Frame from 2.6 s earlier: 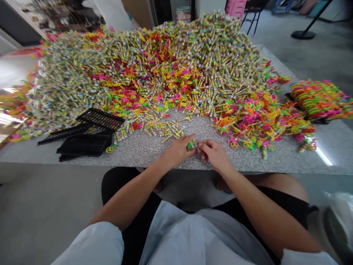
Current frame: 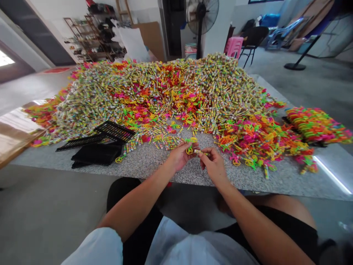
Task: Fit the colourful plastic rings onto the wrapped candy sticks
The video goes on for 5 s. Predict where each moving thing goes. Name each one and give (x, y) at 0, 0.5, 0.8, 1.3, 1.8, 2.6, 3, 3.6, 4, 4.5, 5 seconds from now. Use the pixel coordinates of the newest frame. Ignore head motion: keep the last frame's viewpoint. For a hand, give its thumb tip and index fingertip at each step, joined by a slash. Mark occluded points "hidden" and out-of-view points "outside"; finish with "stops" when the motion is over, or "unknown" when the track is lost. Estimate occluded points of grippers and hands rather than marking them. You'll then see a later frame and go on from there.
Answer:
green and yellow plastic ring toy: (191, 144) (194, 149) (194, 150) (193, 151) (197, 147) hidden hidden hidden hidden hidden hidden
pink plastic ring toy: hidden hidden hidden hidden hidden hidden hidden (172, 143) (174, 138) (190, 152) (188, 149)
wrapped candy stick: hidden hidden hidden hidden hidden hidden (186, 149) (205, 154) (203, 156) (197, 153) (202, 154)
left hand: (191, 143)/(191, 143) (195, 148)/(194, 149) (194, 148)/(194, 149) (194, 149)/(193, 151) (197, 151)/(197, 157) (167, 132)/(172, 127) (165, 126)/(167, 123) (173, 145)/(177, 142) (178, 141)/(176, 138) (195, 155)/(192, 152) (193, 151)/(190, 151)
right hand: (201, 153)/(203, 152) (203, 151)/(201, 153) (202, 152)/(200, 154) (197, 157)/(194, 153) (201, 154)/(199, 151) (197, 141)/(196, 141) (188, 150)/(190, 151) (204, 158)/(204, 158) (203, 159)/(202, 157) (199, 159)/(196, 157) (202, 154)/(201, 153)

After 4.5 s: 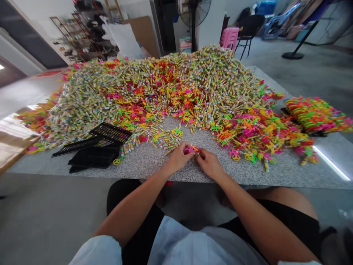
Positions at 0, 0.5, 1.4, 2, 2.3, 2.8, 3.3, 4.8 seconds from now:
pink plastic ring toy: (188, 149) (186, 147) (191, 149) (190, 151) (191, 150) (190, 152) (193, 144) hidden
left hand: (194, 153)/(190, 150) (191, 149)/(189, 148) (191, 147)/(190, 149) (190, 147)/(189, 150) (190, 147)/(190, 150) (191, 147)/(190, 151) (194, 148)/(196, 153) (182, 131)/(174, 131)
right hand: (198, 156)/(195, 154) (201, 151)/(199, 150) (201, 151)/(201, 149) (198, 155)/(196, 151) (197, 154)/(194, 152) (196, 156)/(192, 152) (200, 150)/(197, 148) (191, 152)/(195, 152)

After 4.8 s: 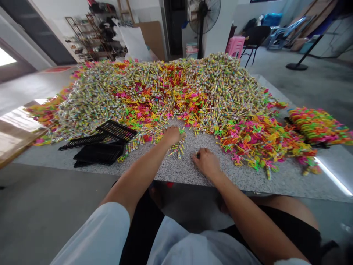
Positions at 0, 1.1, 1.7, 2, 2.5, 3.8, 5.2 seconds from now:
yellow plastic ring toy with green centre: (181, 132) (196, 152) (198, 150) (197, 152) (197, 151) (196, 156) hidden
left hand: (186, 133)/(178, 133) (196, 149)/(193, 150) (197, 150)/(196, 147) (196, 150)/(195, 148) (197, 151)/(198, 151) (199, 151)/(198, 156) (161, 136)/(157, 134)
right hand: (195, 155)/(199, 155) (198, 157)/(199, 157) (201, 155)/(200, 154) (202, 154)/(201, 153) (199, 160)/(198, 157) (200, 159)/(199, 156) (181, 149)/(184, 149)

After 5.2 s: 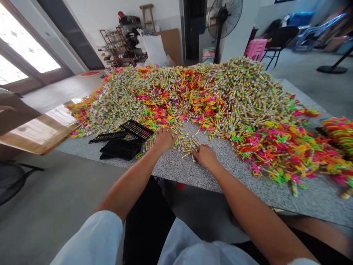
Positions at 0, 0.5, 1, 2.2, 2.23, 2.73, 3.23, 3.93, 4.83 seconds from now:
pink and yellow plastic ring toy: hidden (184, 133) (210, 149) (211, 150) (210, 150) (211, 149) hidden hidden hidden
wrapped candy stick: (196, 149) (207, 148) (215, 154) (212, 155) (212, 155) (214, 155) hidden hidden hidden
wrapped candy stick: hidden hidden hidden hidden hidden hidden hidden (214, 156) (221, 161)
left hand: (176, 136)/(173, 134) (188, 136)/(186, 136) (211, 152)/(211, 151) (211, 154)/(211, 156) (211, 154)/(212, 157) (211, 151)/(211, 158) (172, 136)/(176, 132) (163, 141)/(163, 135) (171, 129)/(170, 124)
right hand: (195, 150)/(199, 150) (209, 152)/(210, 153) (220, 156)/(217, 156) (216, 159)/(211, 154) (216, 159)/(211, 154) (217, 157)/(212, 152) (205, 143)/(204, 143) (216, 159)/(218, 160) (219, 165)/(221, 162)

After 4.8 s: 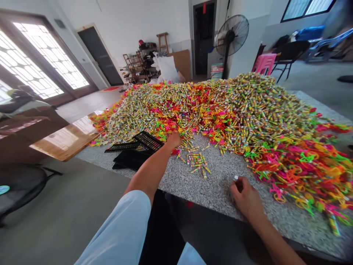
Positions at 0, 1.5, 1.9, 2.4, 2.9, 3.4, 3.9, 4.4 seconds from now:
wrapped candy stick: (236, 179) (234, 177) (229, 176) (236, 174) (239, 172) (236, 172) stops
yellow plastic ring toy: hidden hidden hidden hidden (223, 152) (234, 164) (232, 169) (230, 167)
pink and orange plastic ring toy: hidden (190, 133) (208, 158) (215, 163) stops
left hand: (181, 141)/(180, 136) (192, 137)/(192, 133) (204, 152)/(205, 153) (223, 163)/(228, 155) (220, 158)/(225, 151) (231, 171)/(232, 166) (231, 172)/(229, 169) (230, 172)/(225, 166)
right hand: (233, 183)/(236, 179) (234, 182)/(235, 180) (233, 182)/(231, 180) (239, 179)/(238, 176) (242, 176)/(239, 172) (241, 176)/(237, 173) stops

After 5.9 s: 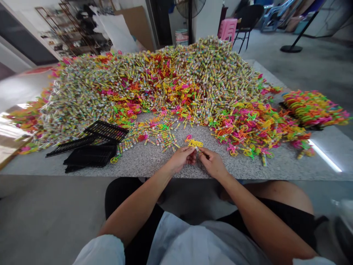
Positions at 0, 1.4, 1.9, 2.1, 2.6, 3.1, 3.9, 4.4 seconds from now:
wrapped candy stick: (198, 149) (181, 137) (182, 139) (182, 139) (182, 141) (184, 144) hidden hidden
yellow plastic ring toy: (195, 144) (174, 133) (174, 134) (174, 135) (176, 137) (178, 142) hidden hidden
left hand: (196, 148)/(196, 153) (171, 133)/(172, 136) (173, 134)/(178, 136) (173, 135)/(179, 137) (176, 136)/(177, 142) (178, 137)/(180, 143) (172, 126)/(174, 126) (158, 129)/(160, 125)
right hand: (201, 155)/(195, 148) (179, 137)/(180, 135) (180, 140)/(180, 141) (181, 140)/(182, 141) (181, 141)/(183, 140) (182, 146)/(182, 143) (208, 118)/(207, 121) (193, 137)/(194, 138)

